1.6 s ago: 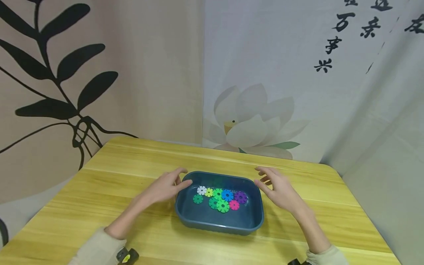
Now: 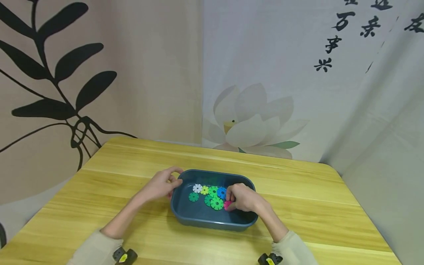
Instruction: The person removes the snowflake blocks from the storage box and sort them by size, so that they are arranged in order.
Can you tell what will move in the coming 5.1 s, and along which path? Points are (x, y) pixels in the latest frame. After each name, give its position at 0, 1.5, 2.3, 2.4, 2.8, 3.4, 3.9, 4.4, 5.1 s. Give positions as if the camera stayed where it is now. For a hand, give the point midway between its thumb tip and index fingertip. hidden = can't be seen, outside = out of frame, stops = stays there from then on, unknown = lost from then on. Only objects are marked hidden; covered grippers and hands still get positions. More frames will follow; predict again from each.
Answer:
small pink snowflake block: (227, 205) (258, 180) (256, 191) stops
right hand: (223, 205) (254, 178) (253, 190) (253, 190) (253, 186) (246, 173) (223, 176) (201, 184) (186, 192)

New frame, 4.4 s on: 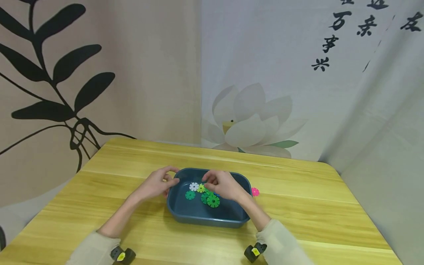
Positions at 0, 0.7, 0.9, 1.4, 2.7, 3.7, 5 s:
small dark green snowflake block: (190, 195) (190, 195) (188, 195) (190, 197) (228, 174) (263, 186) (264, 193)
right hand: (200, 184) (186, 192) (185, 194) (187, 197) (224, 172) (261, 183) (260, 183)

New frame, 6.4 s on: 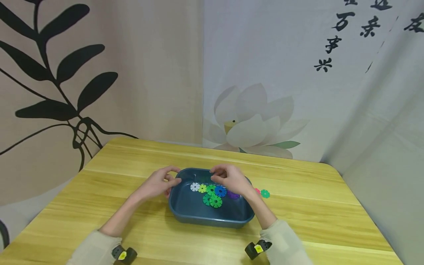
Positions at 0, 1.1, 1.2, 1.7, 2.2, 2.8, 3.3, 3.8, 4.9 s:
small white snowflake block: (195, 187) (195, 189) (196, 190) (194, 189) (208, 180) (242, 176) (266, 180) (277, 191) (275, 195)
right hand: (207, 176) (189, 190) (189, 191) (190, 186) (205, 177) (237, 173) (262, 177) (274, 190) (273, 187)

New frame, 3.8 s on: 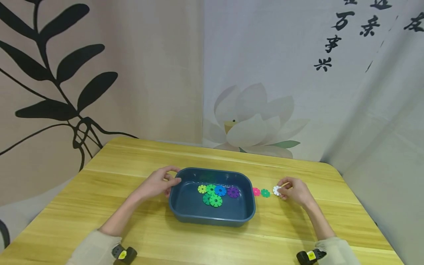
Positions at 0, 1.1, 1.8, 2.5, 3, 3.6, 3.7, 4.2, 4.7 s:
small yellow snowflake block: (202, 189) (202, 189) (202, 189) (202, 189) (202, 189) (201, 193) (200, 194) (200, 190) (221, 179)
right hand: (274, 189) (273, 186) (243, 173) (204, 182) (197, 187) (194, 196) (194, 196) (197, 187) (217, 177)

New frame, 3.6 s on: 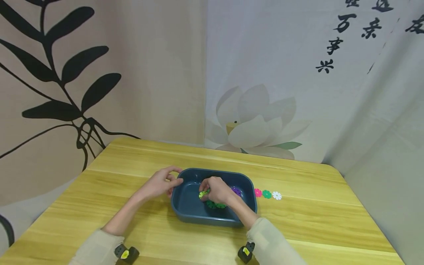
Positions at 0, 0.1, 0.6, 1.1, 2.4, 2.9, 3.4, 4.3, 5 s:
small yellow snowflake block: (203, 194) (202, 194) (202, 191) (223, 180) (287, 192) (285, 196) stops
right hand: (196, 196) (196, 197) (199, 187) (219, 178) (284, 190) (283, 196) (283, 194) (257, 175) (223, 187)

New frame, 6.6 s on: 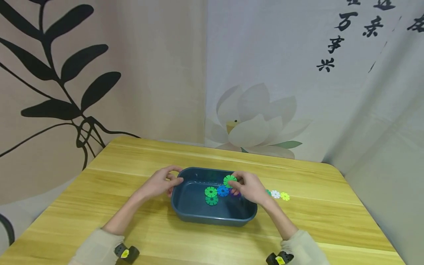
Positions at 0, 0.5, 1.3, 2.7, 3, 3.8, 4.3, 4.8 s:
large light green snowflake block: (230, 182) (252, 174) (289, 183) (295, 198) stops
right hand: (225, 183) (247, 173) (284, 180) (292, 191) (281, 184) (233, 181) (211, 187) (206, 191)

